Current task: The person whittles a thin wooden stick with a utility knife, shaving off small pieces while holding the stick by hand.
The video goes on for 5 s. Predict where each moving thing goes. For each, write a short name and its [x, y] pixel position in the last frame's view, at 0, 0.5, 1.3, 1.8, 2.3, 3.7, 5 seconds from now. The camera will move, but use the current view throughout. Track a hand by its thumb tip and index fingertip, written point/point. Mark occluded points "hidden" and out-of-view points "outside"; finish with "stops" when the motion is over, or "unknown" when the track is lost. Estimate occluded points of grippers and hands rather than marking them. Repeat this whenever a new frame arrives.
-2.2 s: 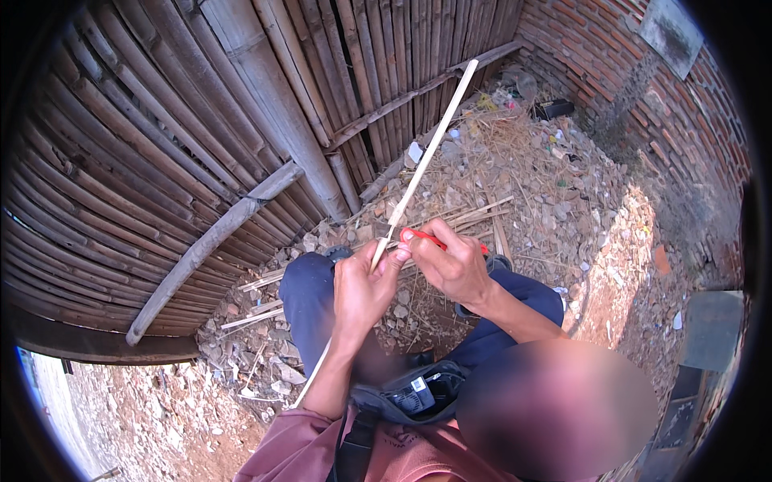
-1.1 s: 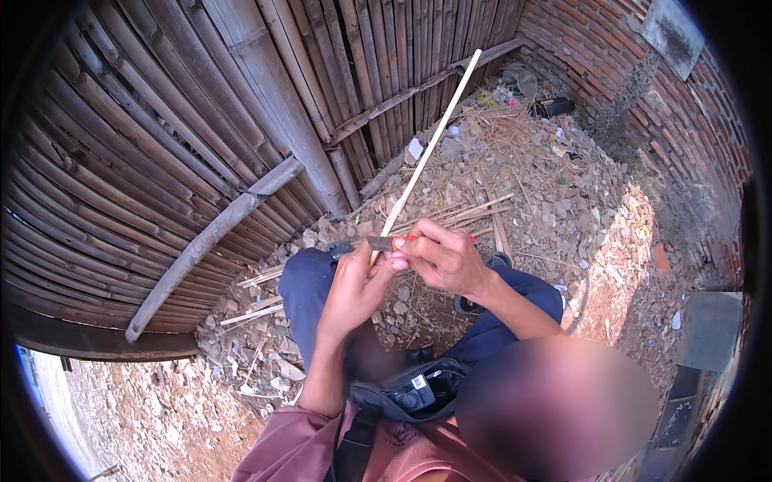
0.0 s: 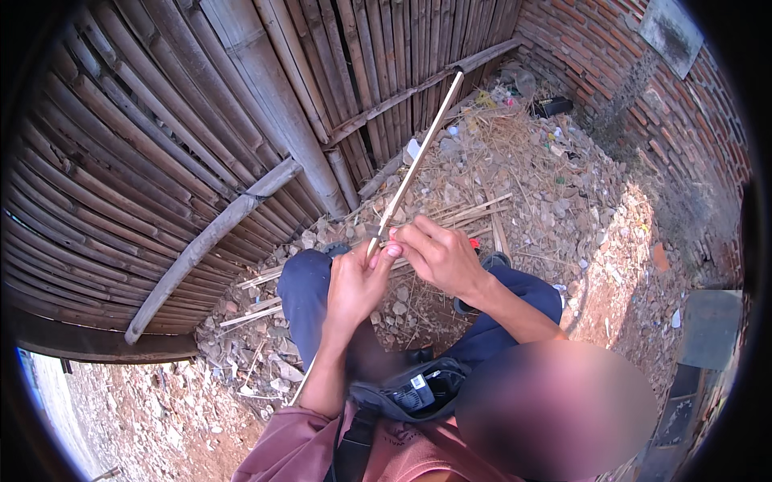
thin pale wooden stick: [380, 231] [376, 229] [375, 229] [363, 227] [370, 224] [372, 233] [355, 229]
red utility knife: [422, 242] [412, 238] [409, 241] [423, 211] [405, 244] [398, 253] [407, 235]
left hand: [392, 247]/[377, 259] [392, 249]/[376, 254] [383, 239]/[370, 253] [385, 241]/[364, 257] [389, 254]/[368, 250] [379, 255]/[374, 252] [380, 246]/[352, 273]
right hand: [398, 250]/[398, 233] [403, 247]/[400, 227] [403, 247]/[392, 226] [415, 218]/[412, 191] [395, 250]/[391, 231] [388, 261]/[381, 247] [398, 238]/[397, 226]

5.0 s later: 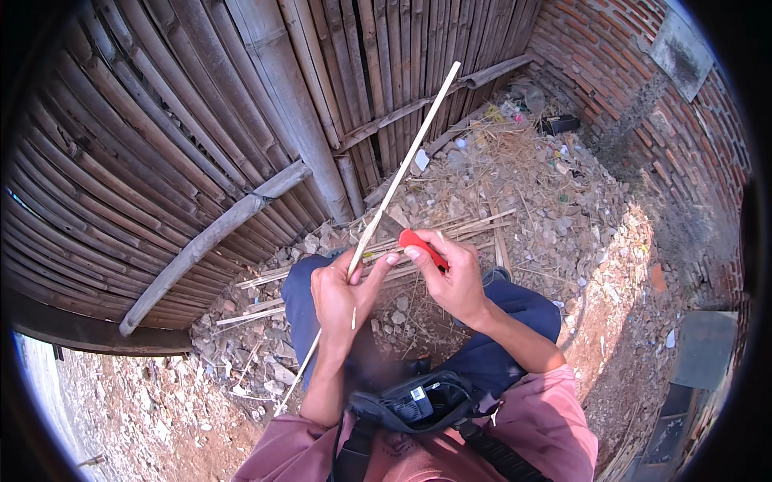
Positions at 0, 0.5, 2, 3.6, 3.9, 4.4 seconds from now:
thin pale wooden stick: [367, 237] [374, 239] [374, 237] [383, 244] [381, 240] [383, 237]
red utility knife: [420, 247] [418, 257] [414, 260] stops
left hand: [391, 256]/[361, 280] [401, 272]/[372, 268] [403, 270]/[373, 259] [405, 278]/[380, 265] [399, 272]/[377, 265] [395, 264]/[378, 268]
right hand: [411, 249]/[410, 237] [407, 263]/[405, 246] [407, 266]/[405, 245] [402, 273]/[399, 256] [401, 270]/[398, 250] [400, 265]/[399, 246]

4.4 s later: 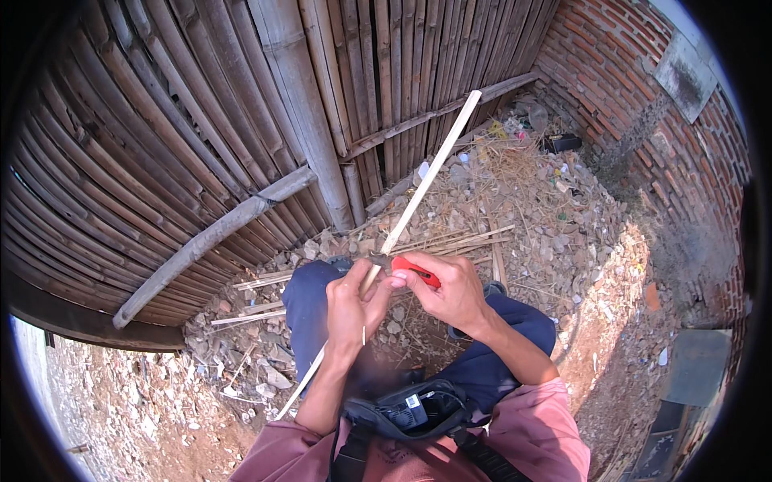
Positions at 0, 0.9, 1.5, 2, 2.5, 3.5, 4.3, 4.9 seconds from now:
left hand: [397, 274]/[381, 277] [395, 273]/[378, 276] [401, 273]/[389, 270] [409, 282]/[383, 275] [405, 283]/[385, 269] [406, 282]/[396, 271] [397, 278]/[394, 272] [395, 270]/[386, 274]
right hand: [403, 275]/[403, 257] [404, 274]/[410, 259] [409, 272]/[414, 250] [409, 278]/[409, 255] [417, 282]/[400, 268] [413, 278]/[407, 285] [407, 278]/[401, 284] [409, 276]/[397, 274]

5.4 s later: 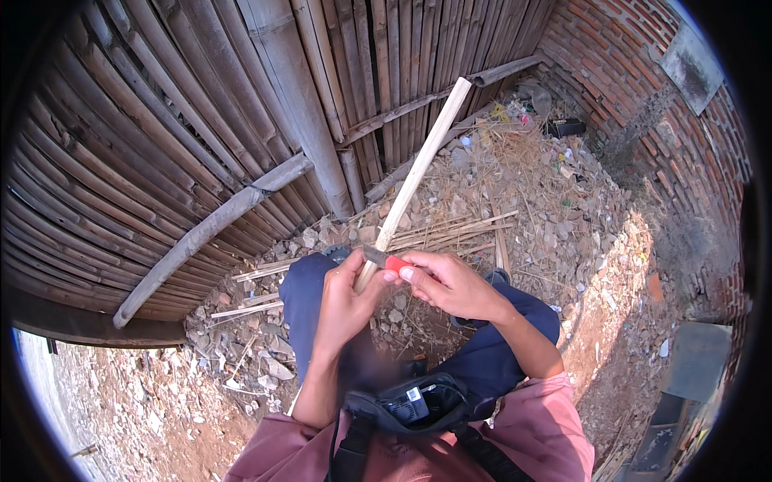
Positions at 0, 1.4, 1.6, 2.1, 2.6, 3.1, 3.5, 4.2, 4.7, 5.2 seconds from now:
left hand: [392, 271]/[386, 266] [399, 276]/[378, 276] [400, 285]/[389, 271] [396, 280]/[390, 266] [394, 276]/[389, 269] [392, 269]/[386, 266] [393, 264]/[389, 259] [398, 271]/[387, 269] [398, 273]/[389, 264] [388, 267]/[382, 268]

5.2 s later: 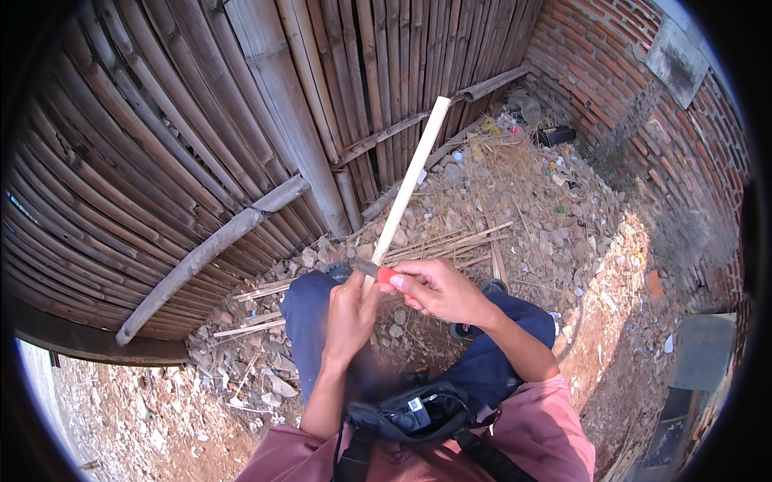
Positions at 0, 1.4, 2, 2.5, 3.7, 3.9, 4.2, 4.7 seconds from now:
right hand: [393, 280]/[386, 289] [394, 273]/[390, 284] [393, 277]/[389, 287] [393, 280]/[387, 293] [392, 276]/[388, 280] [390, 276]/[386, 277] [400, 262]/[393, 276] [391, 278]/[394, 287]

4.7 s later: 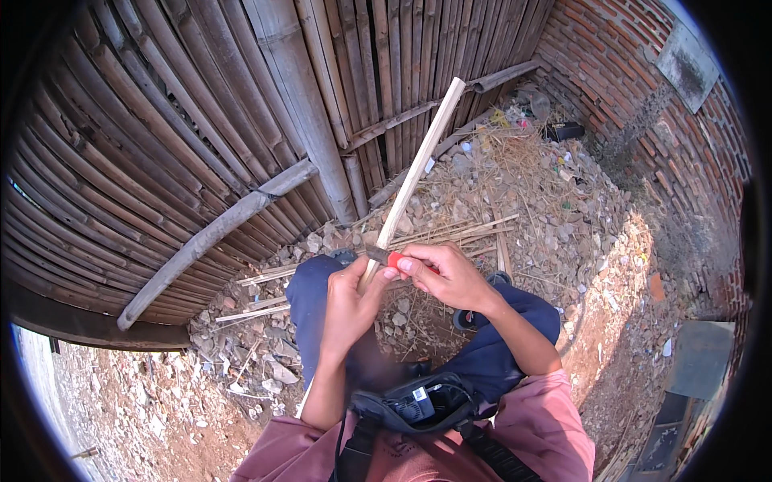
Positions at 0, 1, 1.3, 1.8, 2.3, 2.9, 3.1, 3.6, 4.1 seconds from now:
thin pale wooden stick: [382, 242] [380, 250] [396, 259] [398, 263] [389, 259] [410, 274] [413, 276] [435, 275] [439, 262]
red utility knife: [405, 263] [449, 228] [440, 250] [433, 253] [485, 218] [482, 223] [486, 221] [512, 214] [514, 205]
left hand: [393, 266]/[388, 269] [381, 265]/[389, 274] [394, 272]/[401, 277] [399, 274]/[401, 277] [388, 269]/[397, 283] [404, 297]/[409, 287] [370, 320]/[373, 293] [315, 367]/[307, 343] [382, 328]/[364, 281]
right hand: [401, 264]/[402, 272] [432, 236]/[435, 228] [418, 255]/[419, 235] [421, 259]/[417, 243] [460, 215]/[446, 213] [457, 214]/[449, 219] [461, 209]/[452, 217] [508, 189]/[494, 203] [516, 178]/[501, 192]

